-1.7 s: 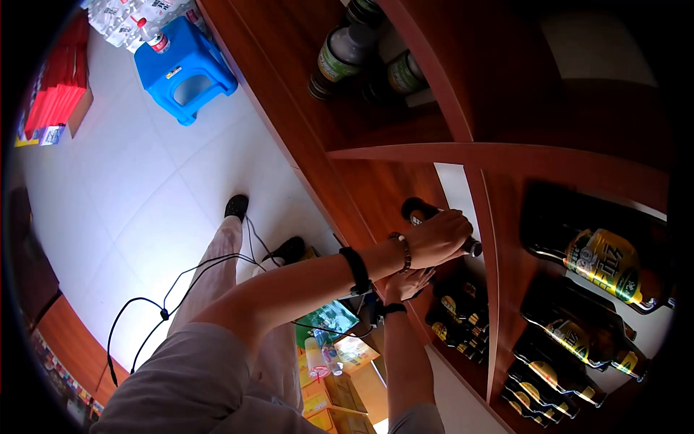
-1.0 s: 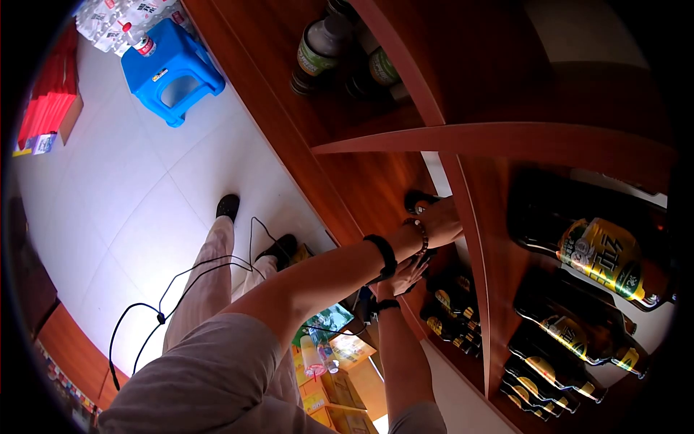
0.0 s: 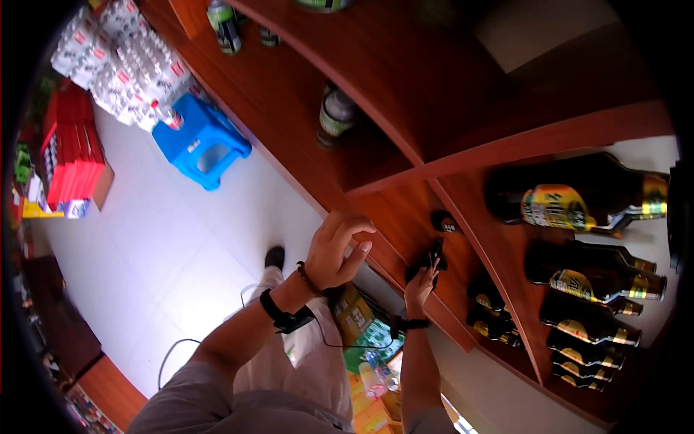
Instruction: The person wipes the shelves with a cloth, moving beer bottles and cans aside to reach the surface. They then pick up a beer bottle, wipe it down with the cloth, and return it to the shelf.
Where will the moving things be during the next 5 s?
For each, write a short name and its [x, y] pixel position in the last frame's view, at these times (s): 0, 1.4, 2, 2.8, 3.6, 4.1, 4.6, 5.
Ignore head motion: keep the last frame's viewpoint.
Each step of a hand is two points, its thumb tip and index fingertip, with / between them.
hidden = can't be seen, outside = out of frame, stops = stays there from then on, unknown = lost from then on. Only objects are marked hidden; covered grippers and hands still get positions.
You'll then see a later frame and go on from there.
black cloth: [427, 264] [381, 185] hidden hidden hidden [373, 187] [420, 214] [433, 214]
left hand: [373, 244]/[374, 228] [465, 147]/[426, 110] [439, 104]/[383, 67] [393, 68]/[360, 47] [416, 68]/[371, 46] [421, 80]/[361, 62] [457, 139]/[429, 95] [455, 147]/[433, 105]
right hand: [426, 266]/[433, 255] [397, 183]/[405, 165] [425, 169]/[420, 154] [412, 148]/[412, 139] [431, 131]/[427, 117] [402, 148]/[404, 142] [441, 166]/[439, 151] [483, 198]/[492, 176]

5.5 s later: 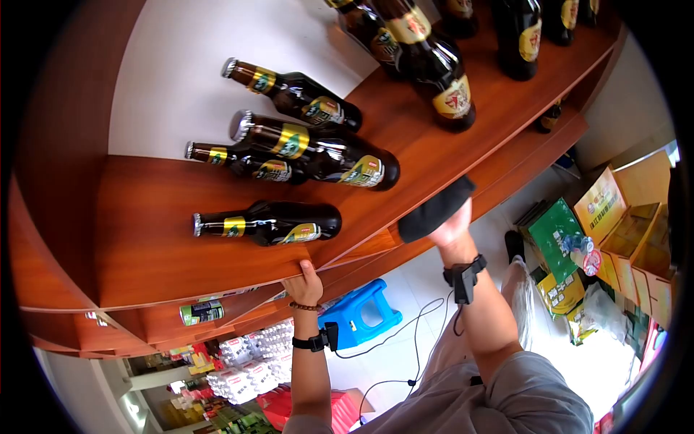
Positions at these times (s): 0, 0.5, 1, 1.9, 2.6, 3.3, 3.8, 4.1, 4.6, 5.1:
black cloth: [435, 210] [357, 279] [317, 318] [481, 264] [597, 241] [524, 232] [343, 345] [345, 358] [358, 357] [312, 371]
brown beer bottle with yellow-green label: hidden hidden hidden hidden hidden [460, 267] [304, 375] [290, 370] [289, 373] [282, 388]
left hand: [304, 260]/[305, 253] [305, 270]/[306, 259] [281, 300]/[269, 256] [411, 280]/[413, 269] [416, 180]/[409, 183] [450, 262]/[443, 255] [262, 406]/[275, 366] [244, 388]/[261, 367] [224, 392]/[227, 363] [228, 392]/[246, 377]
right hand: [446, 173]/[423, 169] [362, 246]/[339, 256] [329, 320]/[299, 299] [496, 235]/[466, 240] [622, 214]/[605, 201] [528, 212]/[514, 225] [344, 346]/[328, 323] [340, 359]/[318, 326] [353, 376]/[337, 337] [307, 388]/[295, 353]

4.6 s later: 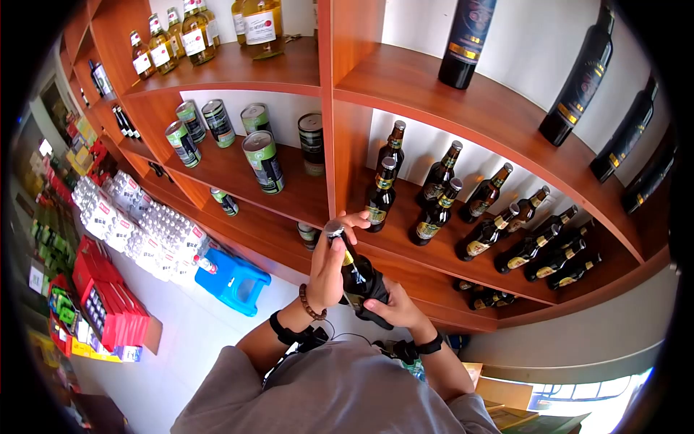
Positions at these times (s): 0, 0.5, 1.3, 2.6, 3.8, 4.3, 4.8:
black cloth: [371, 293] [369, 277] [369, 278] [376, 294] [376, 294] [363, 303] [381, 307]
brown beer bottle with yellow-green label: [352, 268] [354, 272] [354, 275] [352, 277] [355, 287] [342, 298] [346, 306]
left hand: [346, 243]/[362, 232] [345, 245]/[358, 248] [348, 249]/[360, 245] [303, 214]/[307, 243] [340, 255]/[331, 274] [334, 254]/[323, 276] [328, 253]/[317, 273]
right hand: [360, 301]/[362, 275] [353, 284]/[358, 261] [348, 293]/[355, 264] [356, 318]/[366, 281] [360, 298]/[362, 286] [348, 308]/[351, 293] [370, 270]/[362, 276]

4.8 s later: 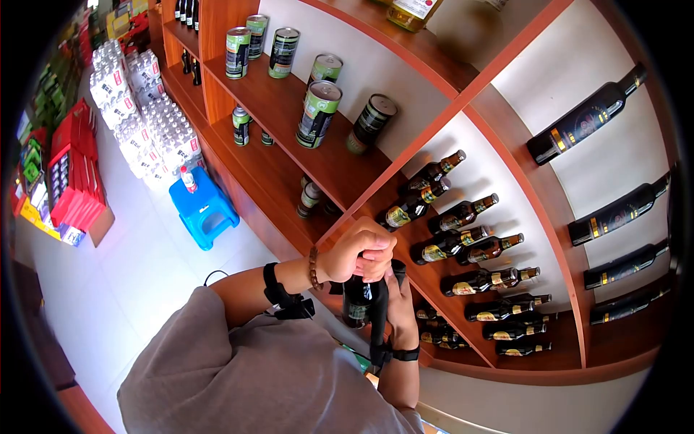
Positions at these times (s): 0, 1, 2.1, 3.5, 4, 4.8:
black cloth: [382, 307] [373, 288] [363, 275] [357, 293] [360, 290] [346, 283]
brown beer bottle with yellow-green label: [359, 295] [348, 289] [340, 291] [338, 294] [333, 297] [320, 288]
left hand: [384, 241]/[357, 254] [391, 222]/[364, 252] [373, 199]/[360, 239] [368, 193]/[346, 246] [367, 202]/[344, 250] [335, 194]/[322, 241]
right hand: [388, 269]/[374, 271] [363, 281]/[367, 274] [357, 260]/[359, 257] [346, 279]/[351, 273] [345, 278]/[352, 274] [332, 270]/[340, 272]

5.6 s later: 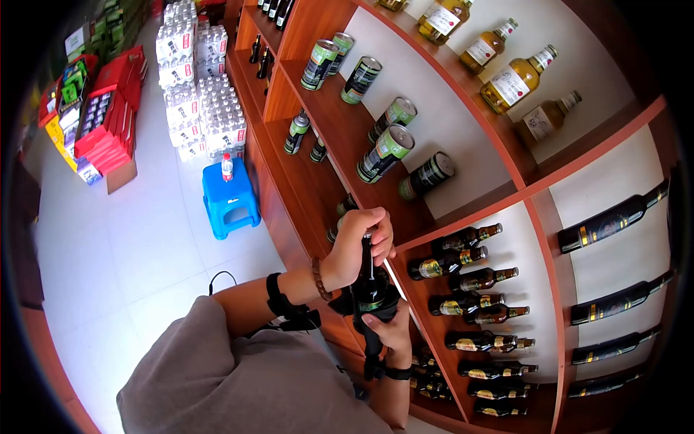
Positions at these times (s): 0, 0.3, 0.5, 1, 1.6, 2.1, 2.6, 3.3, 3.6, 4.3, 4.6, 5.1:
black cloth: [376, 316] [373, 312] [366, 304] [345, 302] [340, 292] [357, 286] [345, 309] [354, 337] [387, 334] [395, 332] stops
brown beer bottle with yellow-green label: [370, 284] [385, 289] [408, 306] [429, 307] [442, 330] [438, 319] [425, 322] [420, 336] [422, 342] [406, 325] [387, 321] [362, 310]
left hand: [379, 202]/[371, 240] [389, 240]/[375, 260] [403, 278]/[379, 289] [401, 236]/[388, 261] [419, 301]/[393, 310] [428, 285]/[406, 292] [409, 281]/[386, 289] [406, 299]/[379, 306] [411, 309]/[384, 314] [417, 302]/[399, 306] [403, 326]/[387, 327] [367, 320]/[374, 302]
right hand: [361, 315]/[369, 301] [364, 310]/[384, 287] [370, 319]/[381, 292] [374, 328]/[386, 294] [388, 340]/[394, 307] [394, 324]/[400, 294] [372, 327]/[376, 323] [381, 335]/[389, 334] [399, 344]/[418, 344] [361, 335]/[383, 317] [348, 330]/[362, 317] [340, 319]/[352, 311]

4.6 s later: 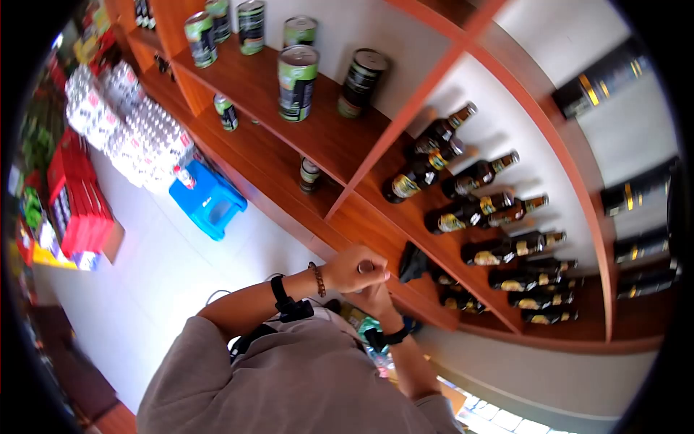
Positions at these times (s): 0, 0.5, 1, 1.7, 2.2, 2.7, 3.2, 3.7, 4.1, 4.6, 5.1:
black cloth: [412, 263] [412, 263] [412, 263] [412, 263] [412, 263] [412, 263] [407, 266] [386, 246] [404, 235] [397, 265] [317, 229]
brown beer bottle with yellow-green label: [367, 273] [349, 261] [375, 224] [375, 211] [374, 203] [376, 195] hidden hidden hidden hidden hidden
left hand: [388, 273]/[373, 279] [358, 271]/[360, 246] [352, 241]/[348, 217] [365, 212]/[363, 213] [364, 207]/[362, 204] [360, 222]/[356, 205] [361, 228]/[358, 214] [360, 227]/[358, 211] [358, 225]/[356, 214] [298, 258]/[301, 263] [294, 268]/[295, 273]
right hand: [343, 289]/[353, 268] [339, 274]/[349, 260] [365, 232]/[373, 224] [369, 207]/[371, 208] [367, 206]/[373, 203] [399, 236]/[412, 225] [405, 257]/[418, 254] [373, 249]/[382, 240] [394, 234]/[405, 232] [383, 267]/[392, 256] [309, 234]/[313, 222]

